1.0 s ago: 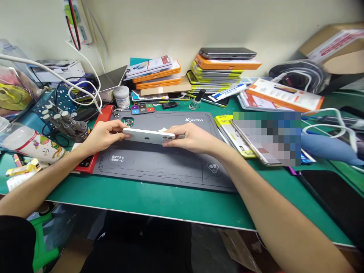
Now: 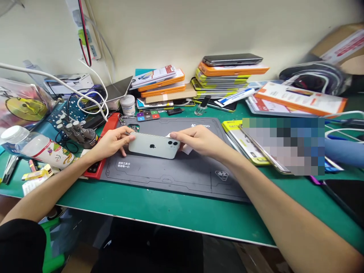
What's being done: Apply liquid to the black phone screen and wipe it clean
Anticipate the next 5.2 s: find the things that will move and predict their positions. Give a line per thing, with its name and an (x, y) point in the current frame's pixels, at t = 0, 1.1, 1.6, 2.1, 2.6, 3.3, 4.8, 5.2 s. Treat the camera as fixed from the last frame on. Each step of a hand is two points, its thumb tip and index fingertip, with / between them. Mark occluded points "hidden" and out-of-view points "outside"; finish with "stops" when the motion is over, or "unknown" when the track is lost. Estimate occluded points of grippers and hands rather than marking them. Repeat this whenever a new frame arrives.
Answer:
pale green iPhone with black screen: (154, 146) (157, 144) (156, 147) (147, 148) (152, 145) (156, 145) stops
small white wipe: (183, 146) (184, 135) (169, 137) (142, 140) (133, 145) (169, 140) (170, 147) (172, 145)
left hand: (136, 138)/(134, 138) (140, 156)/(144, 138) (139, 157)/(144, 133) (142, 158)/(142, 129) (142, 154)/(143, 129) (142, 154)/(142, 128) (141, 156)/(142, 145) (138, 151)/(141, 145)
right hand: (168, 134)/(174, 150) (183, 129)/(184, 132) (174, 136)/(170, 139) (153, 148)/(143, 143) (147, 156)/(133, 150) (172, 144)/(171, 140) (166, 149)/(160, 134) (170, 146)/(162, 138)

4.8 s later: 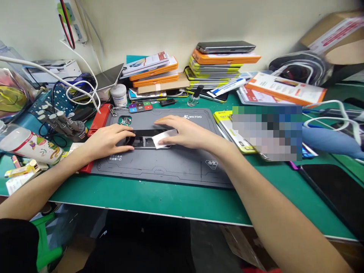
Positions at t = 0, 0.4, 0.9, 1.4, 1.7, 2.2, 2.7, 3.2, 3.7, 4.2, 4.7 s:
small white wipe: (161, 140) (163, 138) (163, 137) (164, 137) (164, 138) (160, 132) (131, 135) (128, 135) (125, 147) (127, 137) (136, 139)
left hand: (133, 150)/(134, 138) (130, 145)/(132, 139) (127, 148)/(134, 139) (126, 147)/(134, 139) (128, 148)/(134, 141) (121, 133)/(125, 129) (121, 135)/(125, 135) (120, 136)/(121, 138) (119, 137)/(120, 139) (118, 134)/(119, 135) (118, 132)/(118, 135)
right hand: (157, 142)/(151, 128) (161, 139)/(154, 131) (161, 137)/(154, 131) (161, 139)/(157, 133) (160, 139)/(157, 133) (158, 129)/(159, 130) (131, 147)/(129, 138) (128, 151)/(124, 144) (128, 156)/(123, 151) (129, 152)/(124, 144) (134, 149)/(136, 148)

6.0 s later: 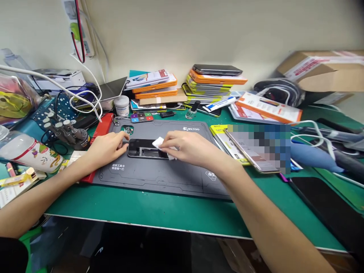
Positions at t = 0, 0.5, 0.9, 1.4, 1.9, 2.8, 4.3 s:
small white wipe: (161, 145) (169, 147) (170, 149) (168, 141) (167, 151) (169, 149) (163, 145)
left hand: (125, 145)/(126, 140) (135, 158)/(133, 139) (134, 154)/(138, 142) (134, 153)/(136, 146) (130, 150)/(139, 136) (130, 154)/(137, 146) (131, 157)/(136, 148)
right hand: (164, 148)/(162, 153) (167, 145)/(163, 149) (169, 149)/(164, 147) (164, 139)/(161, 132) (166, 152)/(165, 143) (166, 147)/(163, 142) (162, 143)/(162, 144)

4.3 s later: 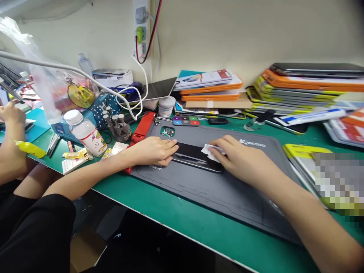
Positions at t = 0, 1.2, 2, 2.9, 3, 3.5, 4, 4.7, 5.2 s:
small white wipe: (212, 152) (234, 148) (256, 150) stops
left hand: (170, 156)/(176, 148) (168, 152)/(177, 147) (171, 152)/(179, 147) (171, 151)/(179, 146) (171, 152)/(179, 146) (173, 148)/(183, 142) (176, 160)/(177, 135) (176, 160)/(174, 139) (176, 160)/(174, 141)
right hand: (209, 149)/(207, 150) (239, 149)/(229, 151) (201, 169)/(199, 145) (200, 166)/(199, 146) (200, 165)/(199, 146) (203, 165)/(201, 145) (204, 162)/(203, 142) (203, 164)/(200, 145) (201, 165)/(199, 146)

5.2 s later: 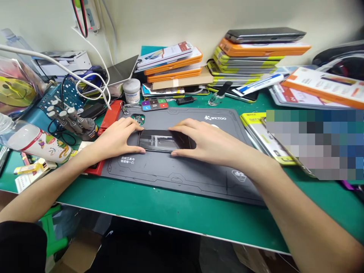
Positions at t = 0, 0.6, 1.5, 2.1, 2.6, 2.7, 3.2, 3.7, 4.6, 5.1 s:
left hand: (146, 152)/(143, 131) (146, 153)/(143, 131) (136, 131)/(140, 136) (136, 131)/(140, 137) (145, 152)/(144, 134) stops

